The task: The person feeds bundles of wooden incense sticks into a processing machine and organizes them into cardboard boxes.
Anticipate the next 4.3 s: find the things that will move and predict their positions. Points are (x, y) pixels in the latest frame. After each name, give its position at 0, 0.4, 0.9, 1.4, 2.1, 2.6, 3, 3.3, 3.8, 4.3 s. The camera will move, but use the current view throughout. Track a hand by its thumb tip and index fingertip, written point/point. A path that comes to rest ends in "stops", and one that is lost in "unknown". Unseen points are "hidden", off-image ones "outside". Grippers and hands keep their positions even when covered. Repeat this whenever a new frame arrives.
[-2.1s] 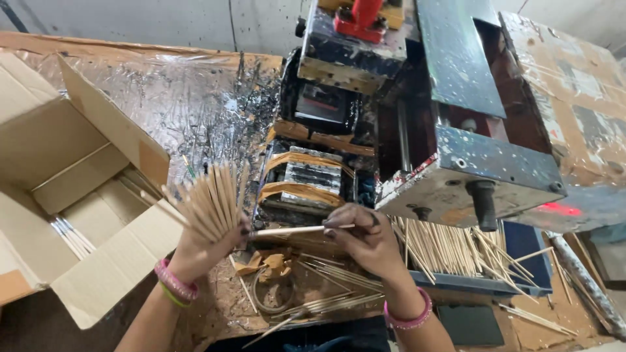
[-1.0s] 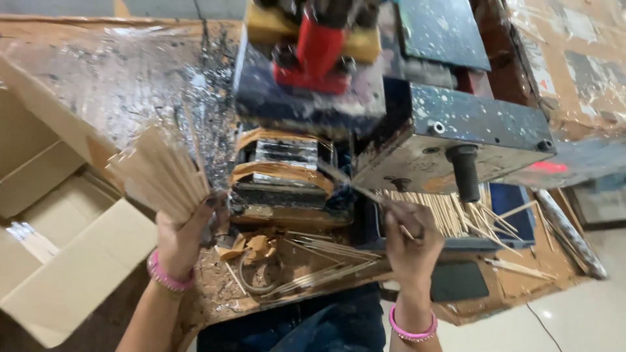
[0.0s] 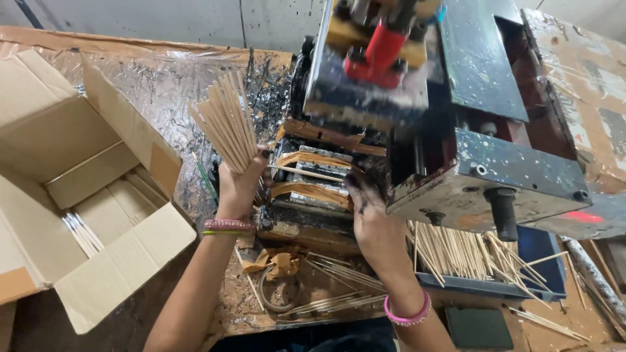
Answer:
bundle of wooden sticks: (227, 127) (229, 145) (219, 224) (256, 218) (234, 137) (228, 220) (230, 295) (223, 224) (224, 135) (223, 148)
single wooden stick: (308, 173) (374, 221) (462, 283) hidden hidden hidden hidden hidden hidden hidden
single wooden stick: hidden hidden hidden (335, 255) (312, 181) (373, 225) hidden hidden hidden hidden
single wooden stick: hidden hidden hidden hidden hidden hidden (287, 271) (314, 246) (310, 180) (311, 181)
left hand: (262, 158)/(265, 156) (258, 167)/(262, 171) (255, 251)/(258, 241) (273, 248)/(280, 240) (264, 163)/(266, 166) (242, 233)/(242, 227) (237, 281)/(246, 283) (259, 250)/(262, 242) (261, 166)/(265, 162) (258, 173)/(259, 174)
right hand: (360, 208)/(345, 182) (357, 204)/(364, 204) (452, 274)/(460, 267) (378, 263)/(375, 256) (360, 206)/(357, 193) (393, 238)/(393, 227) (380, 276)/(388, 252) (366, 251)/(364, 244) (364, 209)/(355, 188) (360, 201)/(367, 202)

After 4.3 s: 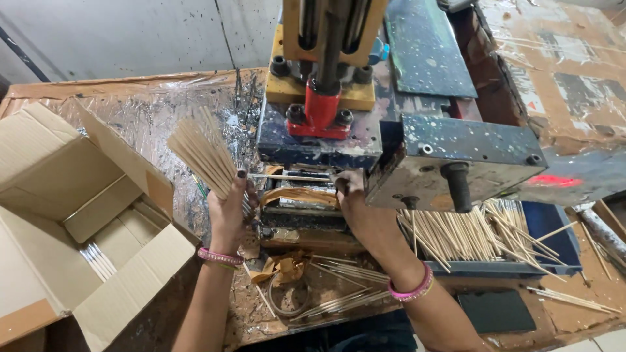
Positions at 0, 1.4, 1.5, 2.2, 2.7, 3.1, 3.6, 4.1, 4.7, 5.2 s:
bundle of wooden sticks: (207, 158) (214, 147) (213, 148) (188, 229) (272, 240) (222, 270) (207, 251) (255, 270) (241, 275) (206, 250)
single wooden stick: hidden (297, 178) (267, 177) (451, 252) hidden hidden hidden hidden hidden hidden
single wooden stick: hidden hidden hidden hidden (331, 248) (285, 257) (239, 265) (268, 289) (287, 293) (290, 257)
brown tape roll with crumpled tape: (289, 294) (289, 294) (289, 294) (289, 294) (289, 294) (289, 294) (289, 294) (289, 294) (286, 299) (267, 280)
left hand: (243, 178)/(246, 179) (249, 168)/(252, 167) (250, 170)/(252, 169) (235, 236)/(238, 235) (276, 264)/(283, 258) (230, 264)/(229, 253) (219, 260)/(213, 251) (232, 273)/(235, 262) (234, 309)/(239, 286) (235, 285)/(238, 271)
right hand: (342, 191)/(349, 190) (343, 197)/(337, 181) (341, 195)/(345, 190) (441, 243)/(448, 237) (371, 244)/(367, 231) (322, 273)/(316, 255) (254, 304)/(254, 289) (283, 305)/(288, 300) (315, 290)/(306, 269) (306, 283)/(299, 253)

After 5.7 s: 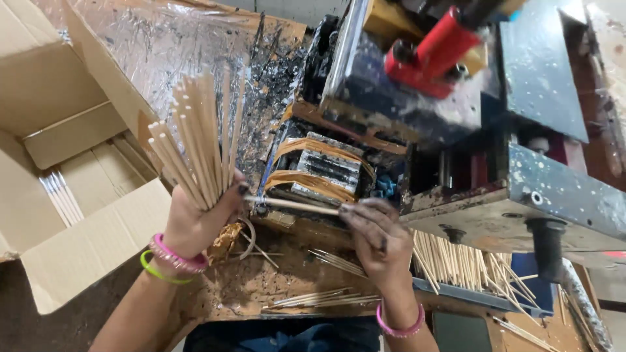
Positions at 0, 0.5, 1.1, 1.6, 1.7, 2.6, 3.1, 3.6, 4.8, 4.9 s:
bundle of wooden sticks: (198, 147) (222, 98) (223, 100) (207, 111) (200, 131) (198, 113) (214, 112) (191, 152) (215, 103) (216, 104)
single wooden stick: (296, 205) (316, 162) (318, 165) (309, 160) (303, 195) hidden hidden hidden hidden hidden
single wooden stick: hidden hidden hidden hidden hidden (305, 164) (314, 186) (324, 210) hidden hidden
left hand: (238, 189)/(244, 181) (265, 138)/(268, 131) (266, 142)/(270, 134) (251, 146)/(250, 130) (243, 160)/(242, 144) (254, 147)/(257, 141) (259, 142)/(264, 135) (237, 172)/(237, 160) (259, 137)/(264, 130) (260, 138)/(266, 132)
right hand: (351, 222)/(345, 213) (373, 204)/(361, 168) (371, 204)/(365, 186) (357, 194)/(361, 195) (370, 223)/(371, 213) (360, 206)/(343, 181) (365, 200)/(369, 191) (386, 239)/(386, 225) (355, 195)/(356, 184) (354, 196)/(356, 188)

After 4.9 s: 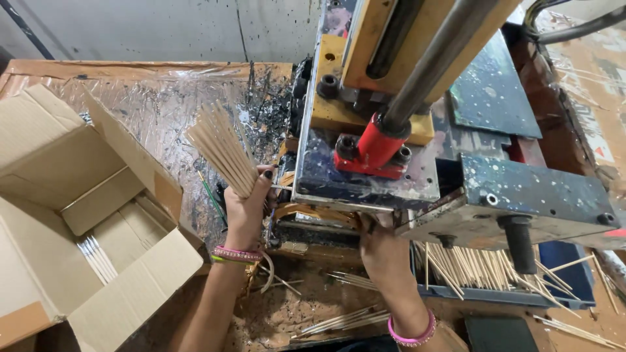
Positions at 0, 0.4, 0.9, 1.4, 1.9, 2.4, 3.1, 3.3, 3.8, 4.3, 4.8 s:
bundle of wooden sticks: (224, 154) (191, 196) (195, 279) (204, 280) (206, 291) (219, 290) (207, 147) (220, 145) (220, 155) (200, 231) (222, 184)
single wooden stick: (284, 188) (305, 208) (331, 288) (338, 291) (340, 295) hidden hidden hidden hidden hidden hidden
single wooden stick: hidden hidden hidden hidden hidden (286, 263) (298, 182) (310, 185) (387, 228) (463, 270) hidden
single wooden stick: hidden hidden hidden hidden hidden hidden hidden hidden hidden (253, 206) (309, 234)
left hand: (267, 176)/(271, 170) (252, 202)/(254, 194) (268, 277)/(265, 266) (275, 280)/(273, 270) (276, 289)/(273, 277) (265, 295)/(266, 292) (251, 169)/(256, 165) (262, 170)/(267, 162) (257, 174)/(265, 179) (248, 249)/(246, 245) (256, 222)/(261, 217)
right hand: (360, 217)/(361, 209) (361, 219)/(358, 210) (388, 296)/(390, 288) (396, 304)/(396, 295) (401, 303)/(397, 292) (453, 290)/(463, 276) (370, 216)/(339, 185) (370, 223)/(357, 192) (370, 211)/(373, 209) (459, 274)/(466, 266) (357, 246)/(355, 239)

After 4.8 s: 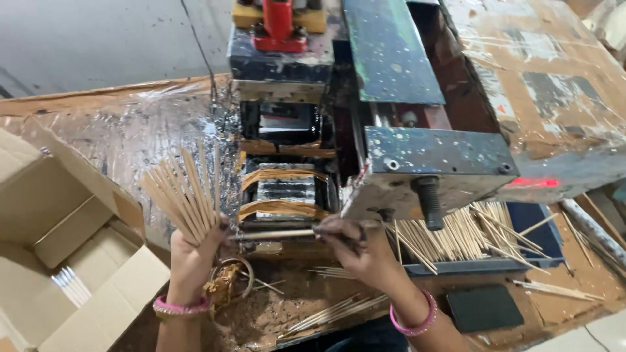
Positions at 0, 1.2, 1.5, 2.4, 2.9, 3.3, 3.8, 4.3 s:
bundle of wooden sticks: (186, 198) (167, 230) (256, 267) (179, 166) (166, 198) (228, 251) (155, 183) (180, 163)
single wooden stick: (277, 234) (425, 256) hidden hidden hidden hidden hidden hidden
single wooden stick: hidden hidden (304, 256) (240, 189) (266, 221) hidden hidden hidden
single wooden stick: hidden hidden hidden hidden hidden (288, 247) (255, 208) (238, 188)
left hand: (225, 231)/(230, 225) (216, 238)/(218, 234) (266, 275)/(263, 277) (221, 179)/(227, 173) (208, 206)/(206, 192) (257, 270)/(258, 265) (203, 199)/(208, 196) (220, 178)/(225, 175)
right hand: (323, 238)/(319, 231) (417, 249)/(419, 240) (388, 259)/(394, 246) (327, 211)/(313, 193) (339, 225)/(338, 215) (406, 258)/(417, 241) (308, 224)/(295, 211) (327, 211)/(318, 195)

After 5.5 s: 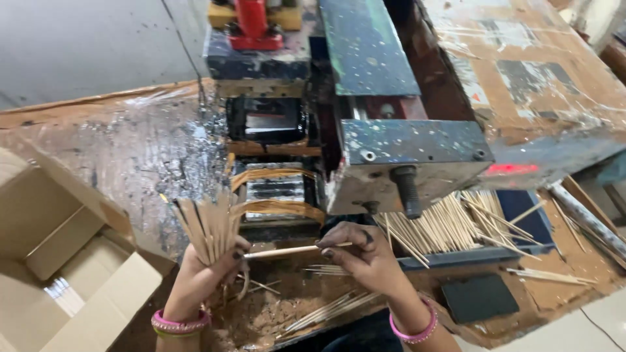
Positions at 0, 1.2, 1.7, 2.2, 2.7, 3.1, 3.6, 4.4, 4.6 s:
bundle of wooden sticks: (210, 230) (165, 212) (276, 247) (169, 174) (157, 192) (183, 171) (196, 154) (177, 182) (165, 221)
single wooden stick: (293, 250) (386, 217) hidden hidden hidden hidden hidden hidden hidden
single wooden stick: hidden hidden (330, 259) (253, 191) (228, 196) (269, 187) (280, 175) (256, 205) (249, 214)
left hand: (240, 252)/(248, 245) (212, 229)/(213, 225) (279, 273)/(285, 262) (209, 186)/(215, 178) (211, 192)/(211, 180) (215, 178)/(222, 170) (224, 173)/(230, 180) (211, 192)/(217, 188) (210, 224)/(207, 216)
right hand: (327, 250)/(322, 245) (397, 232)/(398, 226) (353, 259)/(351, 253) (312, 204)/(284, 183) (326, 213)/(313, 200) (325, 203)/(306, 182) (333, 189)/(320, 173) (320, 195)/(324, 190) (327, 215)/(321, 203)

